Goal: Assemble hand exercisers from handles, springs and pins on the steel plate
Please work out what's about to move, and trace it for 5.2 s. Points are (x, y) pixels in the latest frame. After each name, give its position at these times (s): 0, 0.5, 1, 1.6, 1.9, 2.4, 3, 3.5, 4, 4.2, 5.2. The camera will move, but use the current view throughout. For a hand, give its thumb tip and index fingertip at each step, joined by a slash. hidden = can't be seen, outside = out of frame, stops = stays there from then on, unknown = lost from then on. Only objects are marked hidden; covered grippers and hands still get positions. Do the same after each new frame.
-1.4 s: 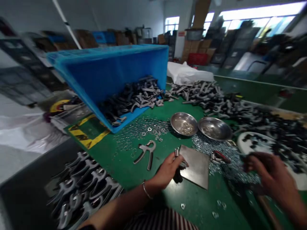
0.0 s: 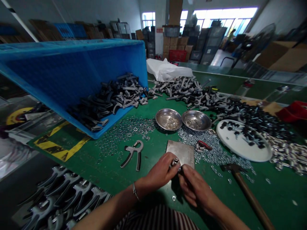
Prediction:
grey and black handle with spring: (177, 170) (174, 175) (177, 175) (174, 171) (174, 166) (176, 166) (176, 158) (179, 158) (175, 159) (178, 158) (179, 163)
left hand: (179, 164)/(179, 165) (177, 167)/(176, 169) (180, 170)/(181, 171) (176, 166)/(177, 167) (177, 160)/(176, 164) (177, 160)/(175, 163) (185, 152)/(183, 154) (181, 153)/(179, 155) (179, 151)/(177, 154) (178, 148)/(178, 152) (181, 151)/(181, 155)
right hand: (182, 167)/(179, 176) (179, 172)/(176, 180) (181, 168)/(179, 182) (179, 172)/(176, 184) (178, 171)/(179, 179) (181, 164)/(179, 176) (181, 164)/(184, 164) (182, 160)/(178, 170) (179, 163)/(180, 164) (181, 159)/(179, 161) (183, 168)/(185, 164)

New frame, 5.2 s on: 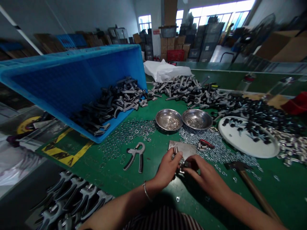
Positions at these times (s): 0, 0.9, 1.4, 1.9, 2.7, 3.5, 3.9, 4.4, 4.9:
grey and black handle with spring: (180, 164) (179, 163) (178, 158) (182, 168) (180, 163) (181, 165) (183, 166) (182, 159) (178, 160)
left hand: (181, 152)/(181, 155) (183, 156)/(183, 159) (179, 148)/(180, 150) (187, 163)/(186, 166) (183, 157)/(182, 160) (184, 154)/(183, 159) (186, 155)/(184, 161) (184, 151)/(182, 153) (181, 150)/(180, 154)
right hand: (184, 168)/(186, 164) (183, 165)/(182, 173) (181, 164)/(182, 161) (184, 172)/(183, 183) (184, 167)/(184, 172) (185, 169)/(185, 167) (189, 169)/(188, 172) (185, 163)/(183, 167) (182, 160)/(184, 165)

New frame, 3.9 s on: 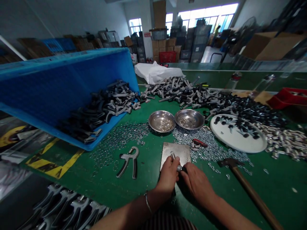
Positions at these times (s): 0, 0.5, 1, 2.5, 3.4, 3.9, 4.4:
grey and black handle with spring: (177, 168) (176, 161) (172, 162) (177, 168) (173, 153) stops
left hand: (179, 156)/(178, 163) (176, 153)/(175, 154) (174, 152)/(174, 156) (181, 165)/(180, 163) (190, 132)/(189, 131) (188, 122)/(189, 122) (175, 142)/(176, 141)
right hand: (182, 171)/(182, 174) (177, 165)/(177, 169) (175, 162)/(177, 167) (180, 162)/(181, 179) (237, 185)/(229, 182) unknown

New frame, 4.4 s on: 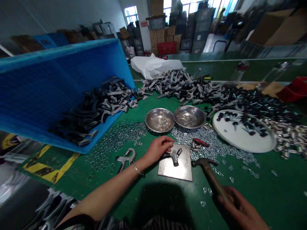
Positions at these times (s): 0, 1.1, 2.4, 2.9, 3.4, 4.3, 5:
grey and black handle with spring: (172, 156) (174, 157) (178, 166) hidden hidden (176, 186) (186, 202)
grey and black hooked handle: hidden hidden hidden hidden (182, 97) (162, 178) (179, 191)
left hand: (173, 144)/(175, 143) (177, 150)/(172, 150) (178, 170)/(176, 140) (186, 102)/(185, 102) (183, 97)/(182, 99) (162, 168)/(168, 172) (185, 222)/(178, 186)

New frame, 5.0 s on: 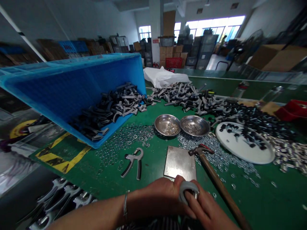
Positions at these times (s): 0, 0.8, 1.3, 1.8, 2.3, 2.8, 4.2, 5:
grey and black handle with spring: (191, 201) (182, 170) (182, 170) (186, 174) (184, 185) (184, 183) (188, 180) (185, 188)
grey and black hooked handle: (185, 190) (176, 160) (176, 160) (181, 162) (174, 166) (176, 166) (176, 172) (174, 173)
left hand: (193, 213)/(186, 184) (193, 127)/(191, 128) (193, 132)/(190, 130) (184, 174)/(184, 158) (177, 182)/(172, 167) (179, 181)/(176, 167) (187, 181)/(182, 171) (183, 186)/(181, 175)
right hand: (185, 192)/(179, 186) (192, 129)/(193, 129) (199, 129)/(197, 129) (199, 180)/(196, 180) (195, 198)/(194, 192) (192, 193)/(190, 196) (197, 169)/(198, 184) (187, 198)/(187, 198)

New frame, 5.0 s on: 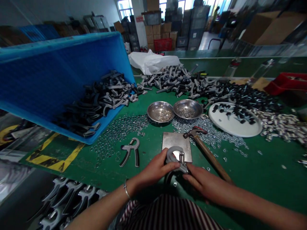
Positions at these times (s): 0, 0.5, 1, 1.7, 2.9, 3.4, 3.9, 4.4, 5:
grey and black handle with spring: (181, 168) (180, 169) (184, 181) (185, 179) (186, 172) (184, 170) (181, 168) (184, 163) (186, 169)
grey and black hooked handle: (171, 157) (169, 160) (170, 170) (171, 171) (172, 160) (174, 166) (179, 156) (199, 165) (205, 171)
left hand: (179, 165)/(176, 157) (178, 172)/(177, 159) (181, 182)/(180, 171) (182, 183)/(181, 172) (185, 166)/(184, 168) (180, 173)/(179, 166) (180, 167)/(178, 149) (180, 170)/(184, 155) (183, 175)/(183, 169)
right hand: (183, 176)/(183, 176) (187, 171)/(187, 180) (190, 185)/(192, 196) (190, 182)/(193, 191) (190, 167)/(195, 169) (183, 157)/(190, 175) (173, 177)/(175, 157) (190, 179)/(182, 177) (185, 179)/(182, 180)

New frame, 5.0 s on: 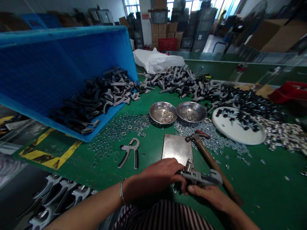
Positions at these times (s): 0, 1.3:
grey and black handle with spring: (189, 175) (182, 168)
grey and black hooked handle: (209, 180) (171, 161)
left hand: (187, 182)/(186, 176) (173, 167)/(174, 158)
right hand: (189, 187)/(185, 187) (188, 155)/(182, 157)

